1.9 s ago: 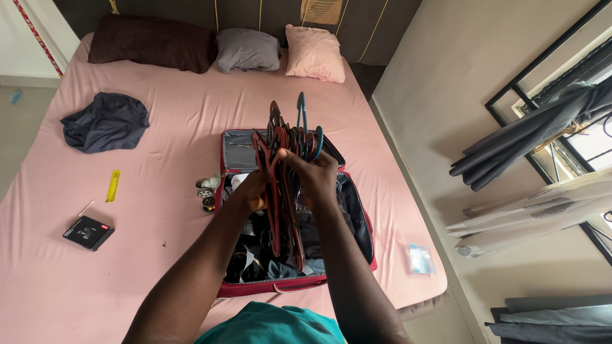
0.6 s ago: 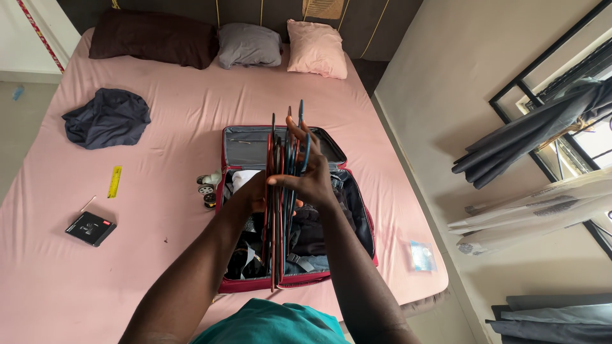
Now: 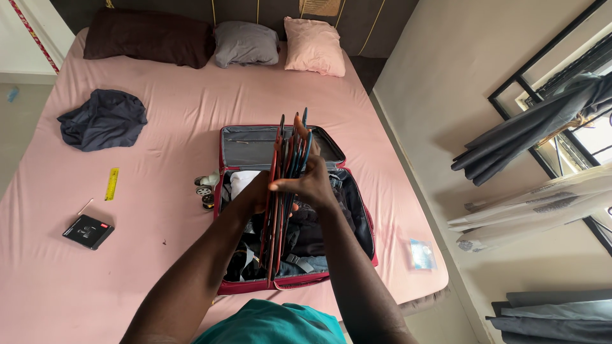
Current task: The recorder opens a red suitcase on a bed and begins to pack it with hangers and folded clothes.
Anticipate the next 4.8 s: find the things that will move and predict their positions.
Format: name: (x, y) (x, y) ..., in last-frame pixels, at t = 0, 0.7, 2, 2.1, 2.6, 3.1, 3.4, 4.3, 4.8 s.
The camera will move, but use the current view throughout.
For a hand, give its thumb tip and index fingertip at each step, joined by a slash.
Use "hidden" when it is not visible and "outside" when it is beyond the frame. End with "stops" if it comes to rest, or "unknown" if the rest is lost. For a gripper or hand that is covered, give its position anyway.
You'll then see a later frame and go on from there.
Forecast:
bundle of plastic hangers: (283, 191) (286, 183) (287, 182) (289, 185) (296, 213) (312, 250) (332, 259) (370, 246) (418, 226)
left hand: (290, 175)/(297, 178) (281, 167)/(284, 160) (287, 166)/(287, 147) (286, 162)/(288, 148) (262, 176)/(305, 178) (294, 212)/(325, 209) (311, 222)/(340, 219) (355, 210)/(372, 214) (409, 204)/(409, 203)
right hand: (273, 191)/(277, 155) (286, 161)/(297, 145) (282, 165)/(290, 143) (281, 164)/(288, 143) (296, 182)/(303, 166) (348, 215)/(328, 191) (396, 195)/(345, 195) (421, 222)/(405, 198) (480, 221)/(466, 209)

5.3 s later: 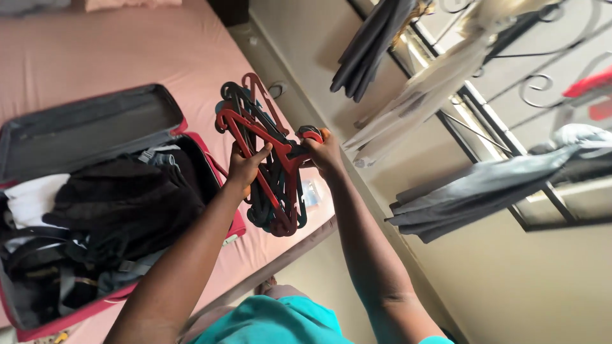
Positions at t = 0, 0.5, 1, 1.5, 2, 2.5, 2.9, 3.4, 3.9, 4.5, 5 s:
black bucket hat: (115, 194) (115, 194) (115, 194) (115, 194) (115, 194) (115, 194) (115, 194) (124, 193) (40, 195) (66, 210) (99, 201)
left hand: (270, 146)/(263, 138) (269, 168)/(259, 165) (257, 170)/(243, 161) (259, 173)/(244, 165) (255, 180)/(249, 172) (143, 203)/(135, 195) (72, 212)/(62, 204) (96, 209)/(77, 197) (26, 227)/(33, 207) (13, 241)/(18, 215) (88, 209)/(83, 197)
right hand: (302, 141)/(304, 135) (296, 154)/(292, 151) (282, 159)/(285, 160) (279, 159)/(291, 151) (285, 160)/(288, 162) (216, 169)/(218, 169) (176, 181)/(186, 173) (178, 190)/(182, 184) (97, 174)/(96, 159) (116, 197)/(108, 178) (123, 206)/(127, 179)

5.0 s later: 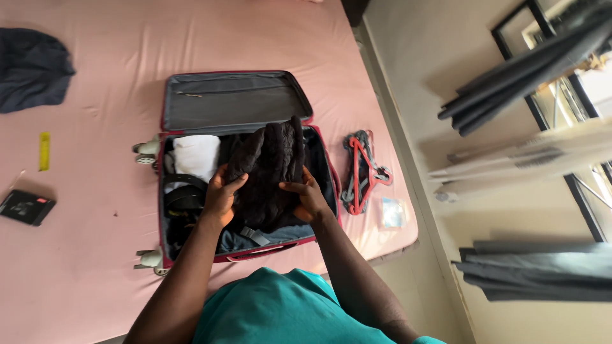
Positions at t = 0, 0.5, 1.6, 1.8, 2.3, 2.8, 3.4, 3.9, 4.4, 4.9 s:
black bucket hat: (266, 174) (311, 179) (341, 152) (305, 160) (220, 191) (133, 209) (109, 187) stops
black trousers: (229, 153) (229, 153) (229, 153) (229, 153) (229, 153) (229, 153) (229, 153) (229, 153) (229, 153) (236, 172)
left hand: (245, 176)/(239, 163) (293, 186)/(292, 185) (301, 174)/(294, 165) (301, 178)/(294, 166) (226, 212)/(218, 197) (131, 227)/(123, 216) (119, 196)/(92, 192) (223, 191)/(214, 178) (269, 189)/(247, 147) (218, 168)/(214, 155)
right hand: (282, 184)/(285, 160) (326, 186)/(330, 160) (353, 159)/(351, 144) (319, 170)/(316, 151) (231, 201)/(228, 188) (146, 219)/(149, 208) (203, 205)/(208, 199) (267, 191)/(269, 187) (289, 178)/(288, 177) (280, 176)/(279, 176)

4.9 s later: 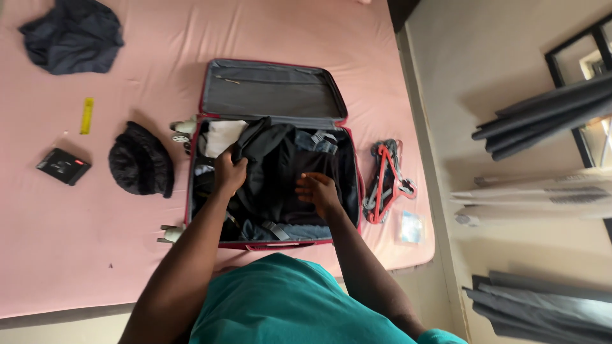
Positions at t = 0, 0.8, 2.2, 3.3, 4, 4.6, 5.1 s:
black trousers: (261, 164) (259, 173) (239, 168) (240, 175) (261, 179) (254, 175) (244, 154)
left hand: (244, 158)/(242, 145) (247, 178)/(247, 176) (157, 155)/(192, 142) (160, 162)/(196, 162) (202, 177)/(204, 173) (209, 150)/(226, 150) (99, 115)/(127, 90)
right hand: (305, 176)/(303, 175) (289, 157)/(278, 152) (299, 169)/(287, 164) (302, 144)/(299, 147) (327, 138)/(335, 135) (262, 168)/(264, 142) (388, 120)/(393, 94)

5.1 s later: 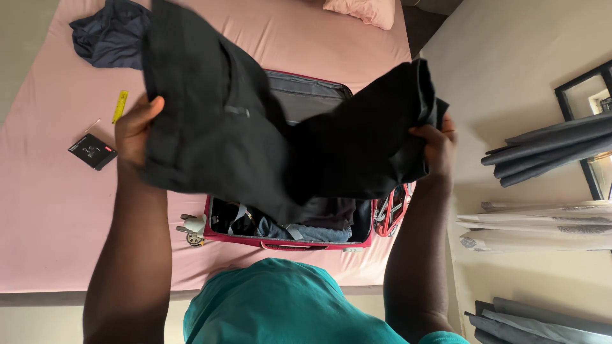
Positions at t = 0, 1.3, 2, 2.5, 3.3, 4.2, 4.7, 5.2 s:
black trousers: (282, 148) (292, 122) (234, 74) (176, 47) (42, 45) (111, 154) (123, 182) (136, 193)
left hand: (163, 99)/(188, 81) (233, 75)/(250, 64) outside outside (48, 152)/(31, 110) (79, 225)/(70, 219) (86, 239)/(68, 236) (103, 229)/(81, 217)
right hand: (412, 132)/(418, 109) (343, 111)/(305, 97) outside outside outside (107, 65)/(101, 30) (140, 108)/(139, 89) (166, 105)/(165, 88)

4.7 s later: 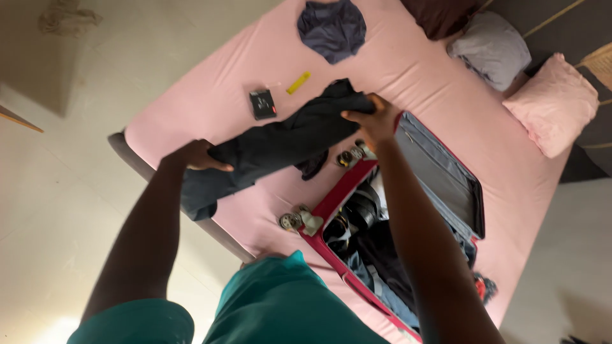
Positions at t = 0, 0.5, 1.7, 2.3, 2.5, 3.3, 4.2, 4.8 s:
black trousers: (273, 146) (260, 153) (240, 146) stops
dark brown sweatpants: (384, 256) (384, 256) (384, 256) (394, 246) (394, 247) (403, 233) (447, 227) (483, 195)
left hand: (228, 173)/(212, 158) (232, 168)/(222, 147) (393, 224)/(392, 214) (428, 256)/(413, 234) (408, 247)/(405, 232) (417, 218)/(428, 206) (505, 229)/(514, 212) (566, 163)/(562, 138)
right hand: (343, 114)/(354, 100) (347, 114)/(357, 103) (438, 259)/(440, 257) (418, 263)/(428, 260) (406, 270)/(413, 263) (439, 260)/(450, 253) (542, 225)/(566, 216) (569, 255)/(593, 210)

